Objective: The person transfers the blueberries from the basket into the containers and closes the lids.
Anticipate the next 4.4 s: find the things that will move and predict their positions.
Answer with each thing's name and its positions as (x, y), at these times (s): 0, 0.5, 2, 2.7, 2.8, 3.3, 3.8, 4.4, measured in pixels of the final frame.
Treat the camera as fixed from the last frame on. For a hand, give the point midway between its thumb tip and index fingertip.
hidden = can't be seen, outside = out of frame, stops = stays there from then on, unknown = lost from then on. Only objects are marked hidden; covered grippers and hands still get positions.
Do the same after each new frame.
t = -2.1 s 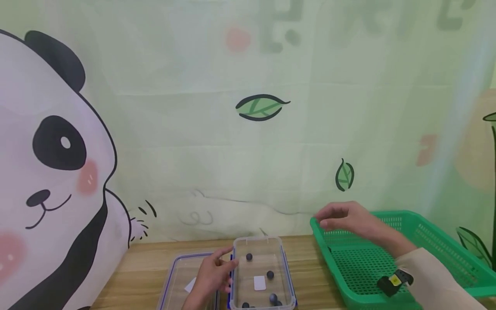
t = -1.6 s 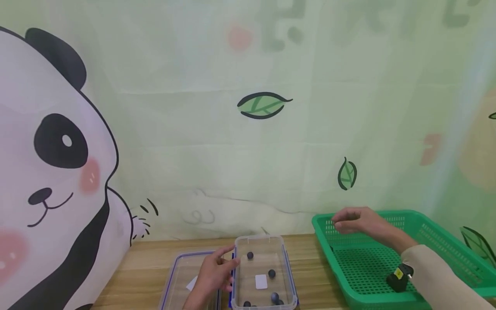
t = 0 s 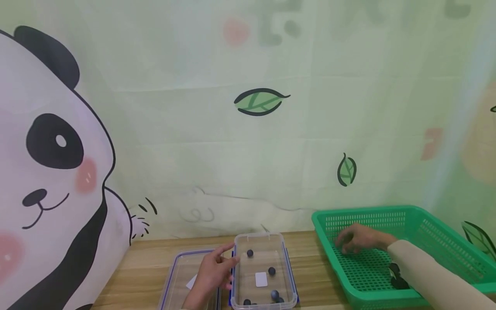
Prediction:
blueberry: hidden (337, 235) (292, 235) (284, 251) (279, 258) (267, 285) (239, 267) (239, 267)
left hand: (236, 243) (236, 243) (235, 243) (235, 243) (235, 243) (235, 243) (230, 241) (202, 236)
right hand: (331, 241) (326, 229) (285, 226) (277, 241) (273, 248) (260, 275) (256, 277) (218, 261)

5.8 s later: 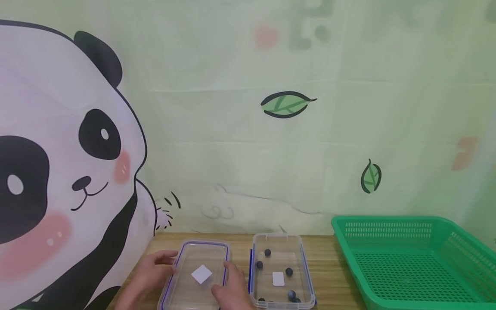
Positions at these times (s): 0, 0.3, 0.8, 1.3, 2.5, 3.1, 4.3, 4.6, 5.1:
clear plastic lid with blue trim: (199, 275) (201, 262) (227, 241) (260, 237) (280, 244) (279, 264) (276, 266) stops
left hand: (180, 253) (181, 241) (197, 220) (229, 218) (251, 234) (252, 252) (250, 254) stops
right hand: (219, 264) (224, 248) (250, 225) (283, 220) (297, 230) (294, 248) stops

